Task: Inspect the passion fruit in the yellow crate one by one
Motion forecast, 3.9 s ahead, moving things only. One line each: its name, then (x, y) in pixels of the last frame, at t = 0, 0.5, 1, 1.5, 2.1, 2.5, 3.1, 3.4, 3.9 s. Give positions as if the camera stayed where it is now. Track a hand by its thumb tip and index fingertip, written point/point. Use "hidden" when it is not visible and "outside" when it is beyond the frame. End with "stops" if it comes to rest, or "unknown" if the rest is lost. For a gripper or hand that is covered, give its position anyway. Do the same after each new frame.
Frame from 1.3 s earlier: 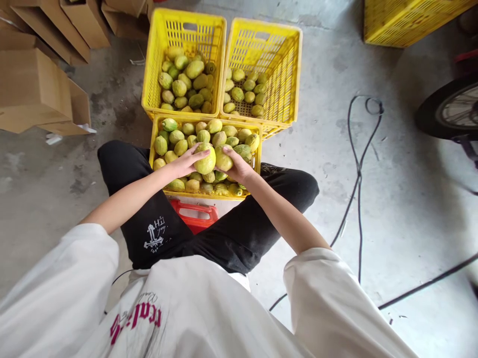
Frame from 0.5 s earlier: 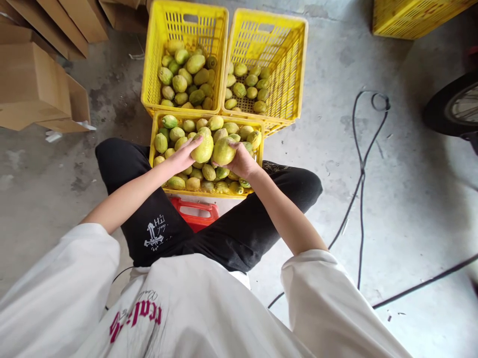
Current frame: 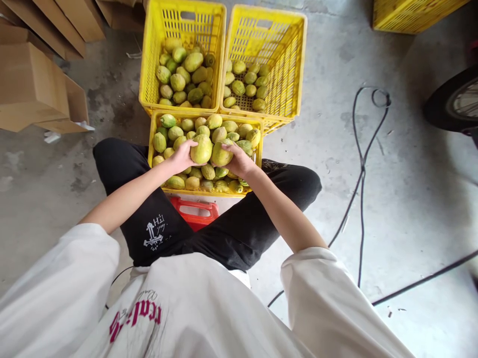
left hand: (200, 142)/(206, 136) (211, 133)/(206, 131) (208, 138)/(208, 136) (206, 138)/(202, 134) (200, 139)/(205, 132) (202, 136)/(203, 133) (194, 138)/(202, 128) stops
right hand: (217, 144)/(220, 139) (221, 144)/(218, 141) (217, 135)/(218, 137) (223, 137)/(215, 136) (215, 138)/(217, 136) (225, 136)/(218, 137) (218, 129)/(213, 139) (221, 137)/(216, 139) (218, 131)/(214, 137)

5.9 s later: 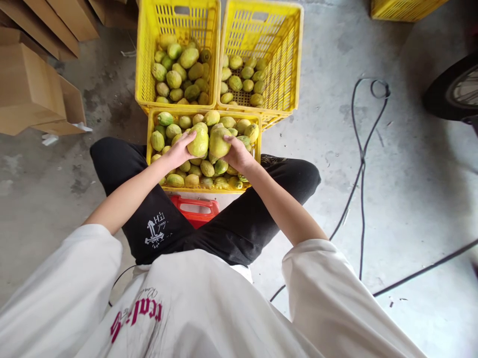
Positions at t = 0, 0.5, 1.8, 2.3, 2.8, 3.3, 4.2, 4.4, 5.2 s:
left hand: (197, 131)/(200, 130) (203, 139)/(199, 127) (204, 141)/(199, 130) (206, 141)/(202, 130) (201, 136)/(198, 132) (196, 130)/(196, 126) (193, 133)/(197, 122) (199, 137)/(199, 127) (200, 138)/(201, 124)
right hand: (218, 128)/(218, 132) (212, 129)/(217, 131) (217, 131)/(215, 132) (215, 132)/(216, 131) (216, 136)/(217, 132) (215, 124)/(211, 134) (213, 130)/(211, 126) (213, 132)/(215, 127) (214, 140)/(215, 132)

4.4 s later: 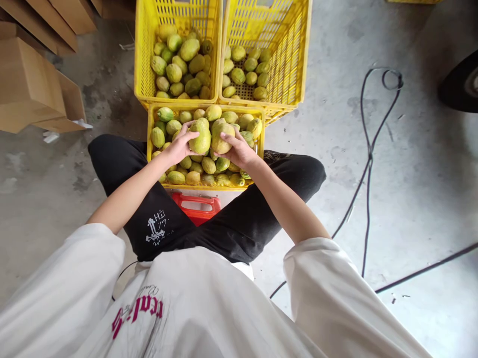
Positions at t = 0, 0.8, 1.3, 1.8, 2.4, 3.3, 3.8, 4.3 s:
left hand: (199, 133)/(199, 122) (200, 134)/(201, 119) (208, 132)/(204, 126) (203, 128)/(202, 123) (195, 129)/(205, 120) (202, 126)/(205, 119) (199, 136)/(205, 127) (209, 125)/(204, 117)
right hand: (214, 128)/(215, 122) (215, 135)/(216, 127) (212, 134)/(216, 131) (220, 137)/(219, 129) (214, 127)/(215, 126) (212, 126)/(212, 127) (217, 129)/(217, 124) unknown

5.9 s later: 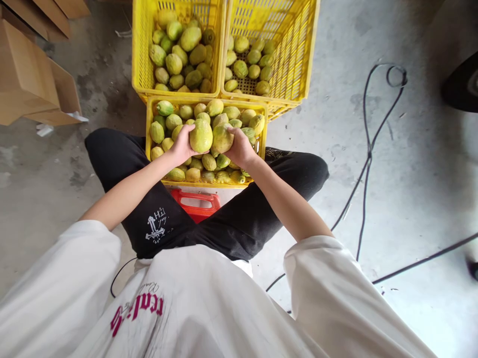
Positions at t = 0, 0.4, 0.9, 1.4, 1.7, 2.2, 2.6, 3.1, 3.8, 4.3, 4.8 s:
large yellow-green passion fruit: (201, 135) (203, 132) (198, 131) (203, 132) (201, 135) (204, 136) (201, 136) (204, 136) (201, 132) (192, 125) (192, 152)
large brownish-green passion fruit: (222, 138) (224, 136) (220, 134) (223, 138) (222, 137) (225, 139) (224, 138) (225, 137) (222, 136) (228, 130) (216, 171)
left hand: (197, 124)/(206, 122) (203, 119)/(207, 119) (198, 117)/(203, 111) (209, 126)/(208, 115) (208, 120)/(206, 114) (215, 123)/(210, 113) (200, 127)/(203, 120) (208, 125)/(208, 124) (206, 123)/(200, 114) (200, 109)/(191, 113) (205, 144)/(194, 144)
right hand: (223, 119)/(218, 125) (226, 127)/(221, 122) (217, 119)/(218, 119) (222, 125)/(222, 123) (219, 121)/(218, 121) (217, 122)/(219, 121) (221, 122)/(219, 122) (217, 128)/(221, 120) (225, 124)/(224, 122) (228, 113)/(223, 118) (200, 165)/(206, 166)

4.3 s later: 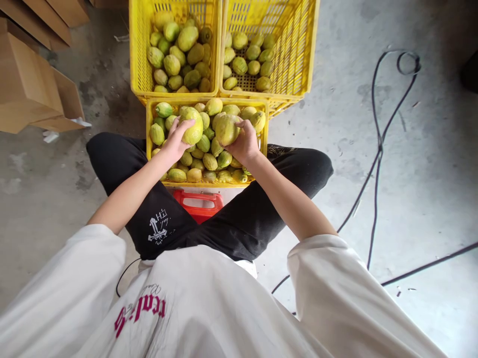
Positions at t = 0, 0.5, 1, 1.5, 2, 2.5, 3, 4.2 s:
large yellow-green passion fruit: (190, 126) (192, 152) (194, 150) (185, 166) (176, 180) (175, 87) (154, 134) (178, 133)
large brownish-green passion fruit: (227, 129) (216, 171) (256, 71) hidden hidden hidden hidden hidden
left hand: (197, 110)/(190, 114) (204, 144)/(193, 145) (203, 144)/(194, 145) (188, 180)/(197, 166) (184, 188)/(187, 178) (172, 103)/(175, 75) (159, 139)/(155, 130) (177, 140)/(181, 129)
right hand: (226, 112)/(222, 117) (201, 165)/(206, 166) (253, 92)/(241, 88) unknown

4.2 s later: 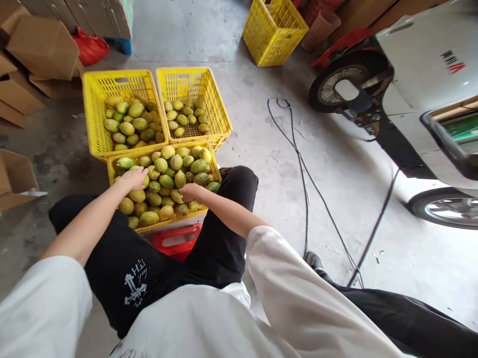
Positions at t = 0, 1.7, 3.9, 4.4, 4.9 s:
large yellow-green passion fruit: (143, 180) hidden (157, 182) (155, 169) (157, 179)
small olive-yellow passion fruit: hidden (180, 177) (177, 170) (171, 166) (175, 167)
left hand: (144, 187)/(147, 176) (131, 195)/(127, 182) (157, 171)/(160, 172) (151, 156)/(155, 154) (158, 167)/(159, 170)
right hand: (184, 199)/(181, 198) (177, 168)/(174, 169) (167, 163)/(171, 163) (167, 169)/(166, 157) (168, 158)/(173, 161)

